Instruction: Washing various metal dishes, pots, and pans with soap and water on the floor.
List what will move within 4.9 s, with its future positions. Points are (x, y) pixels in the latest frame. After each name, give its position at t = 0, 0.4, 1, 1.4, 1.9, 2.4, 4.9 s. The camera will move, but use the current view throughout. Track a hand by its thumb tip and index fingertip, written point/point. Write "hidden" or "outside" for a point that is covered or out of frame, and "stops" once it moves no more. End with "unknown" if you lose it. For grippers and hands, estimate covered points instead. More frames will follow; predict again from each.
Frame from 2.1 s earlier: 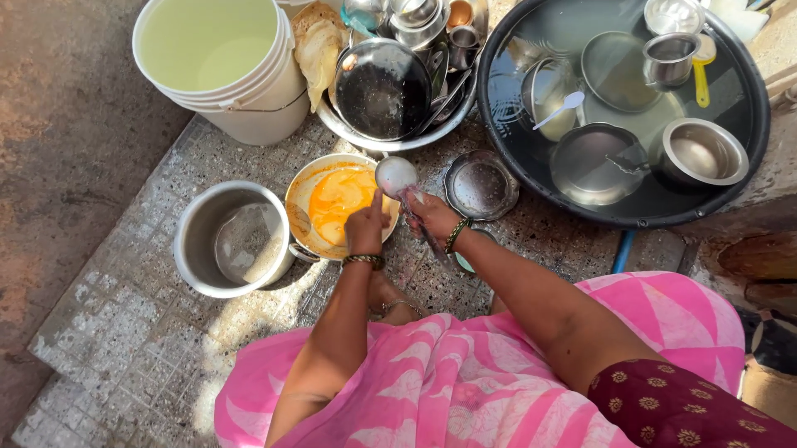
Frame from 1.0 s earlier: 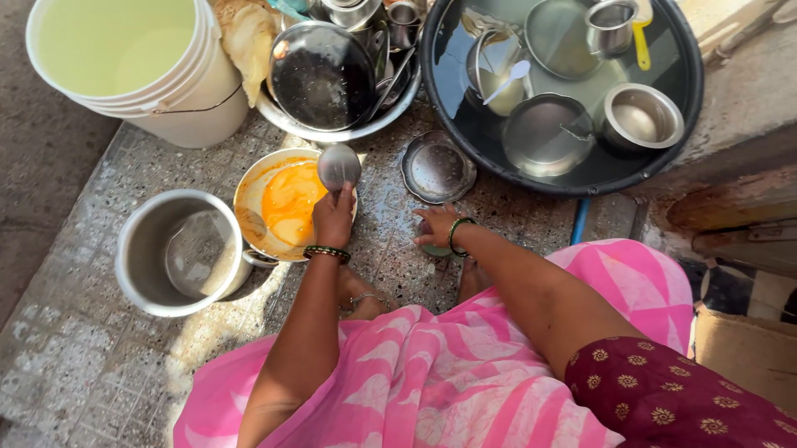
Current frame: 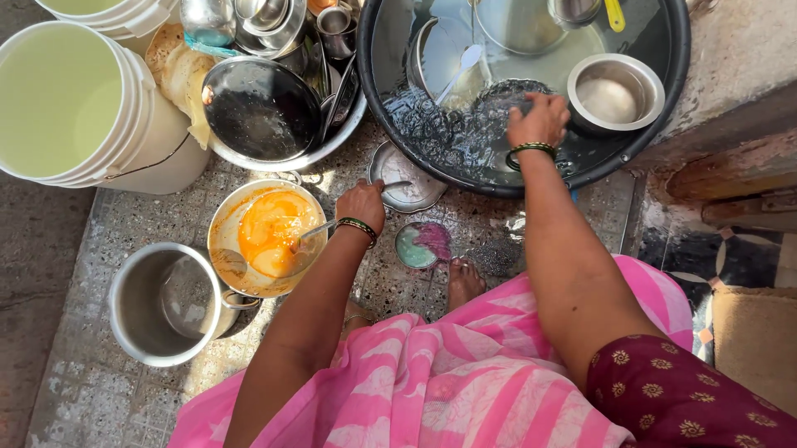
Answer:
steel ladle: (349, 212) (356, 207) (395, 152) (505, 53) hidden hidden hidden
small scalloped steel plate: (407, 177) (407, 177) (407, 177) (414, 184) (380, 210) (371, 203) outside
left hand: (371, 195)/(379, 182) (375, 194)/(371, 193) (393, 156)/(393, 162) (402, 214)/(402, 208) (391, 254)/(393, 251) (376, 228)/(383, 221) unknown
right hand: (501, 113)/(510, 103) (416, 148)/(413, 147) (395, 148)/(404, 127) (515, 84)/(511, 84) (453, 138)/(448, 153) (509, 127)/(519, 118) (575, 233)/(574, 219)

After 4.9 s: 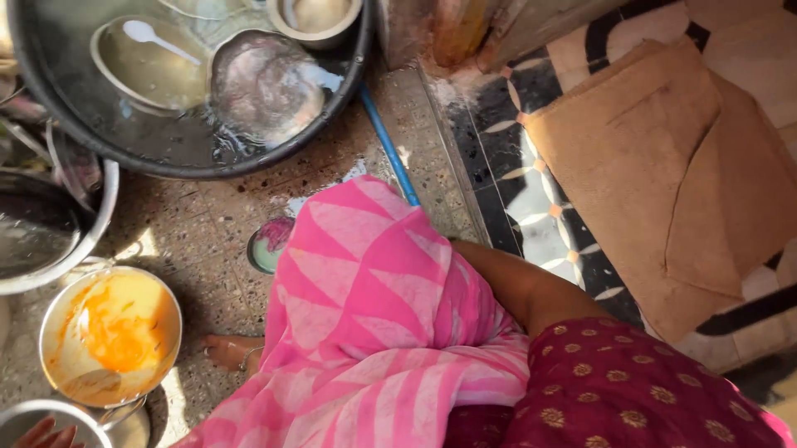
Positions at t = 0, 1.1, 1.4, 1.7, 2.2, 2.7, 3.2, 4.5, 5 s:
two-handled metal kadai pan: (110, 336) (173, 298) (171, 290) (185, 299) (118, 301) (48, 333) (23, 340) outside (197, 272)
small round green soap dish: (270, 246) (270, 246) (270, 246) (270, 246) (270, 246) (270, 246) (270, 246) (270, 246) (313, 282)
right hand: (438, 216)/(435, 202) (296, 227)/(270, 197) (297, 220)/(271, 191) (297, 208)/(272, 181) (303, 188)/(276, 156) (322, 159)/(295, 126) (320, 153)/(296, 120) (284, 222)/(269, 217) (362, 296)/(333, 301)

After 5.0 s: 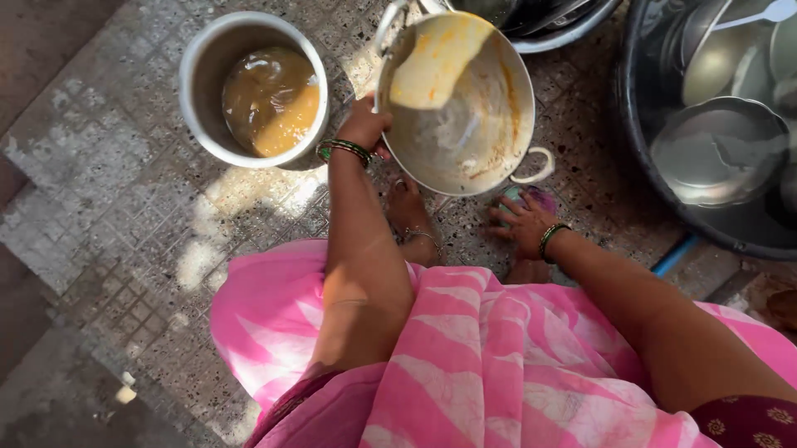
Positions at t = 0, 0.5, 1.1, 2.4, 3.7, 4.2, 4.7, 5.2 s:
two-handled metal kadai pan: (456, 105) (460, 118) (462, 146) (464, 130) (459, 144) (453, 143) (461, 133) (452, 125)
small round green soap dish: (521, 203) (588, 136) (581, 138) stops
left hand: (383, 115)/(384, 101) (407, 137)/(408, 116) (393, 114)/(373, 96) (392, 112)/(401, 110) (385, 108)/(389, 116) (387, 123)/(376, 120) (394, 111)/(397, 101) (389, 98)/(392, 85)
right hand: (516, 246)/(487, 226) (576, 181)/(561, 170) (572, 238)/(578, 237) (589, 202)/(600, 192) (666, 97)/(664, 94) (508, 131)/(495, 125) (551, 175)/(552, 161) (542, 167)/(545, 154)

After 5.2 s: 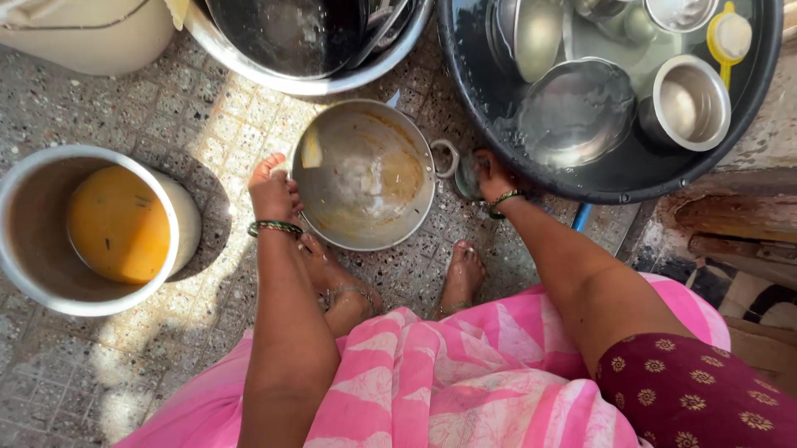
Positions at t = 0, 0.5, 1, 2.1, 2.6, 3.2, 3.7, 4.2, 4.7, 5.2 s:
steel wool scrubber: hidden hidden (455, 181) (392, 216) (400, 203) (364, 255) (363, 250) (368, 236) (386, 234) (355, 222)
left hand: (285, 174)/(284, 159) (271, 167)/(276, 160) (277, 177)/(284, 163) (291, 204)/(285, 180) (290, 197)/(281, 175) (295, 190)/(286, 167) (300, 179)/(286, 156) (304, 178)/(289, 152) (304, 179)/(285, 153) (308, 182)/(295, 157)
right hand: (478, 170)/(477, 155) (482, 180)/(474, 159) (458, 198)/(453, 191) (381, 258)/(368, 227) (398, 245)/(380, 220) (377, 256)/(358, 232) (380, 254)/(369, 242) (392, 244)/(382, 241) (396, 246)/(384, 240) (341, 258)/(335, 222)

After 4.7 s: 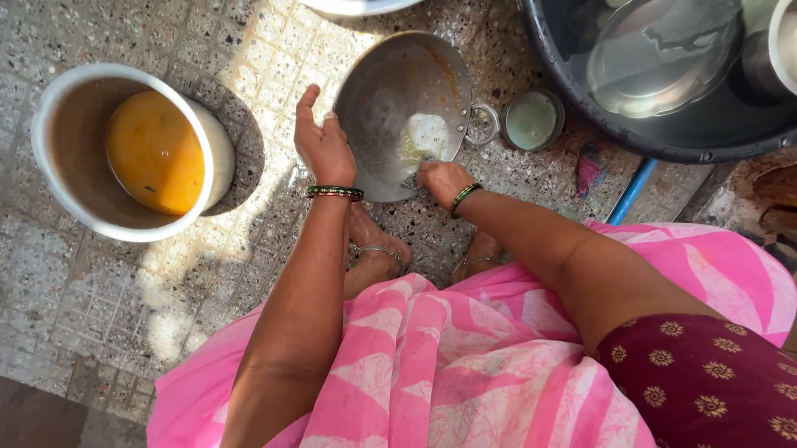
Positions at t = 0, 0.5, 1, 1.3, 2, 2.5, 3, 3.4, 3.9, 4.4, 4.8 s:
two-handled metal kadai pan: (402, 116) (403, 114) (395, 109) (393, 113) (400, 121) (394, 119) (399, 119) (388, 132) (392, 135) (399, 134) (393, 131)
steel wool scrubber: (417, 180) (385, 165) (347, 147) (420, 126) (384, 191) (395, 157) (413, 161) (422, 156) (366, 195) (417, 154) (388, 161)
left hand: (332, 112)/(313, 82) (337, 117)/(324, 87) (312, 125)/(302, 98) (310, 126)/(298, 99) (336, 144)/(336, 82) (335, 148)/(329, 87) (334, 142)/(329, 89) (332, 144)/(322, 93) (344, 154)/(311, 136) (327, 144)/(323, 126) (324, 141)/(321, 118)
right hand: (427, 194)/(415, 187) (369, 202)/(365, 163) (351, 187)/(349, 152) (401, 183)/(398, 150) (386, 213)/(373, 174) (392, 190)/(374, 154) (378, 212)/(378, 166) (439, 211)/(408, 175) (370, 207)/(359, 185) (415, 187)/(399, 156) (384, 200)/(366, 163)

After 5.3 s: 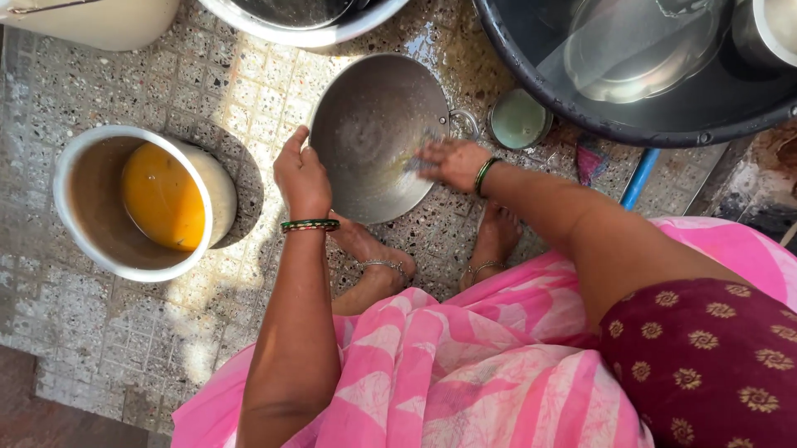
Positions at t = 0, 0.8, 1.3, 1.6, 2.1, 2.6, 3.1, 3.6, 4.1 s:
two-handled metal kadai pan: (379, 138) (356, 145) (363, 147) (361, 147) (357, 152) (367, 153) (367, 148) (368, 156) (368, 157)
steel wool scrubber: (422, 158) (502, 116) (515, 130) (509, 123) (405, 131) (405, 176) (377, 216) (399, 185) (371, 129)
left hand: (307, 152)/(299, 129) (276, 160)/(268, 139) (287, 160)/(280, 132) (288, 157)/(287, 135) (287, 168)/(287, 145) (293, 162)/(283, 141) (287, 158)/(273, 139) (298, 157)/(295, 146) (302, 163)/(297, 149)
right hand: (434, 191)/(410, 184) (494, 135)/(496, 106) (528, 145)/(511, 117) (506, 141)/(508, 111) (425, 160)/(393, 154) (409, 211)/(387, 187) (395, 217)/(363, 209) (401, 220)/(378, 190) (354, 197)/(341, 156)

